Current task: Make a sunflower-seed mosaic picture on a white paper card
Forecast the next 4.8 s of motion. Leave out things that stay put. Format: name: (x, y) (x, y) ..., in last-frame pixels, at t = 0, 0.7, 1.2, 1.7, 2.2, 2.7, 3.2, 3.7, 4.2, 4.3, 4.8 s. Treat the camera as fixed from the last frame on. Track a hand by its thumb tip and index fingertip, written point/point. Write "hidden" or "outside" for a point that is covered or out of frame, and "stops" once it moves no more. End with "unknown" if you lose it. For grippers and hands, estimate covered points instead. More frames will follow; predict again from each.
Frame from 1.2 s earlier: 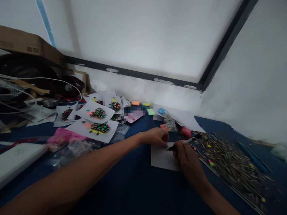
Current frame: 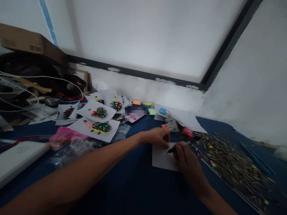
black pen: (183, 145) (183, 145) (184, 145) (192, 140) (200, 157) (200, 159) hidden hidden hidden hidden hidden
left hand: (167, 147)/(168, 143) (167, 147)/(168, 143) (167, 147)/(168, 143) (167, 145)/(167, 144) (162, 143)/(161, 144) (169, 139)/(170, 139) (172, 144)/(172, 144) (171, 142)/(172, 141) (172, 145)/(173, 142) stops
right hand: (177, 147)/(173, 151) (177, 146)/(174, 151) (177, 146)/(174, 151) (184, 141)/(186, 151) (194, 157)/(205, 167) (198, 150)/(201, 154) (183, 151)/(186, 157) (177, 154)/(175, 157) (174, 153)/(171, 156) (174, 154)/(171, 158) (177, 158)/(170, 161)

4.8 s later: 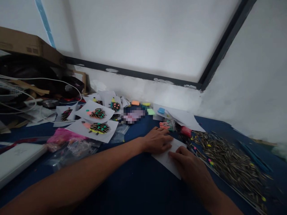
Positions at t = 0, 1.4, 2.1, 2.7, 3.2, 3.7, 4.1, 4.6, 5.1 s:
right hand: (175, 157)/(169, 160) (176, 163)/(169, 162) (177, 160)/(170, 160) (171, 159)/(171, 163) (172, 156)/(171, 163) (172, 156)/(172, 163) (173, 154)/(173, 163) (172, 156)/(173, 164) (172, 160)/(169, 163)

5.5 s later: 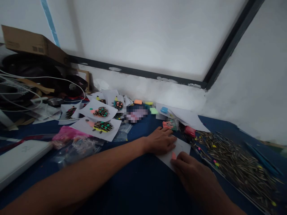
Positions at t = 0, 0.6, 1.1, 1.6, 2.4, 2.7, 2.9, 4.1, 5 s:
left hand: (175, 146)/(175, 141) (176, 146)/(174, 141) (175, 146)/(175, 141) (175, 146)/(175, 141) (176, 146)/(175, 142) (175, 146)/(174, 142) (175, 146)/(175, 141) (171, 135)/(175, 132) (172, 133)/(174, 128)
right hand: (177, 164)/(172, 167) (183, 168)/(175, 166) (185, 171)/(171, 162) (178, 162)/(174, 163) (175, 158)/(174, 165) (182, 153)/(181, 165) (185, 150)/(188, 162) (184, 150)/(185, 155) (181, 128)/(180, 132)

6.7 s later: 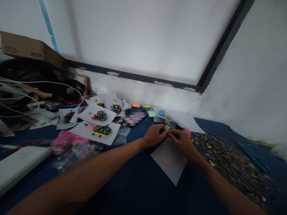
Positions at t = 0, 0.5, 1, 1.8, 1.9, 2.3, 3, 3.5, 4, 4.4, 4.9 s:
left hand: (165, 132)/(165, 134) (164, 132)/(164, 135) (164, 133)/(170, 122) (167, 133)/(166, 128) (167, 133)/(166, 128) (168, 134)/(166, 132) (168, 134)/(168, 129) (167, 131)/(167, 134) (169, 128)/(169, 133) (171, 130)/(170, 131) (165, 125)/(166, 127)
right hand: (168, 133)/(165, 135) (169, 134)/(168, 137) (170, 132)/(170, 135) (172, 130)/(170, 126) (172, 130)/(170, 128) (170, 131)/(167, 131) (169, 133)/(169, 134) (168, 134)/(167, 134) (168, 133)/(167, 134) (169, 132)/(170, 132) (172, 130)/(171, 133)

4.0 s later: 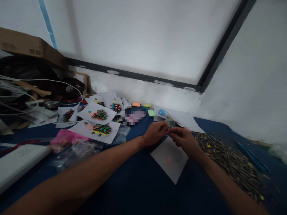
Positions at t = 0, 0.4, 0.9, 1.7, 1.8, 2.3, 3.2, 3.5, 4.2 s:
clear packet of pink clay: (169, 130) (170, 128) (166, 128) (153, 125) stops
left hand: (169, 128)/(169, 132) (171, 130)/(170, 131) (166, 125)/(166, 126) (170, 143)/(175, 146) (171, 144)/(174, 147) (172, 145)/(173, 147) stops
right hand: (168, 133)/(167, 134) (169, 131)/(170, 132) (173, 129)/(172, 132) (186, 161)/(170, 159) (184, 163)/(169, 159) (180, 164)/(171, 163) (182, 163)/(168, 160) (181, 162)/(169, 160) (186, 161)/(168, 154)

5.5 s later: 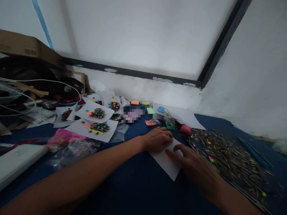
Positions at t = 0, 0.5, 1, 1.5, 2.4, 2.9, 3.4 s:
right hand: (184, 158)/(166, 151) (187, 157)/(167, 149) (185, 159)/(166, 153) (185, 159)/(168, 153) (189, 161)/(169, 155) (187, 161)/(172, 155) (189, 162)/(167, 154)

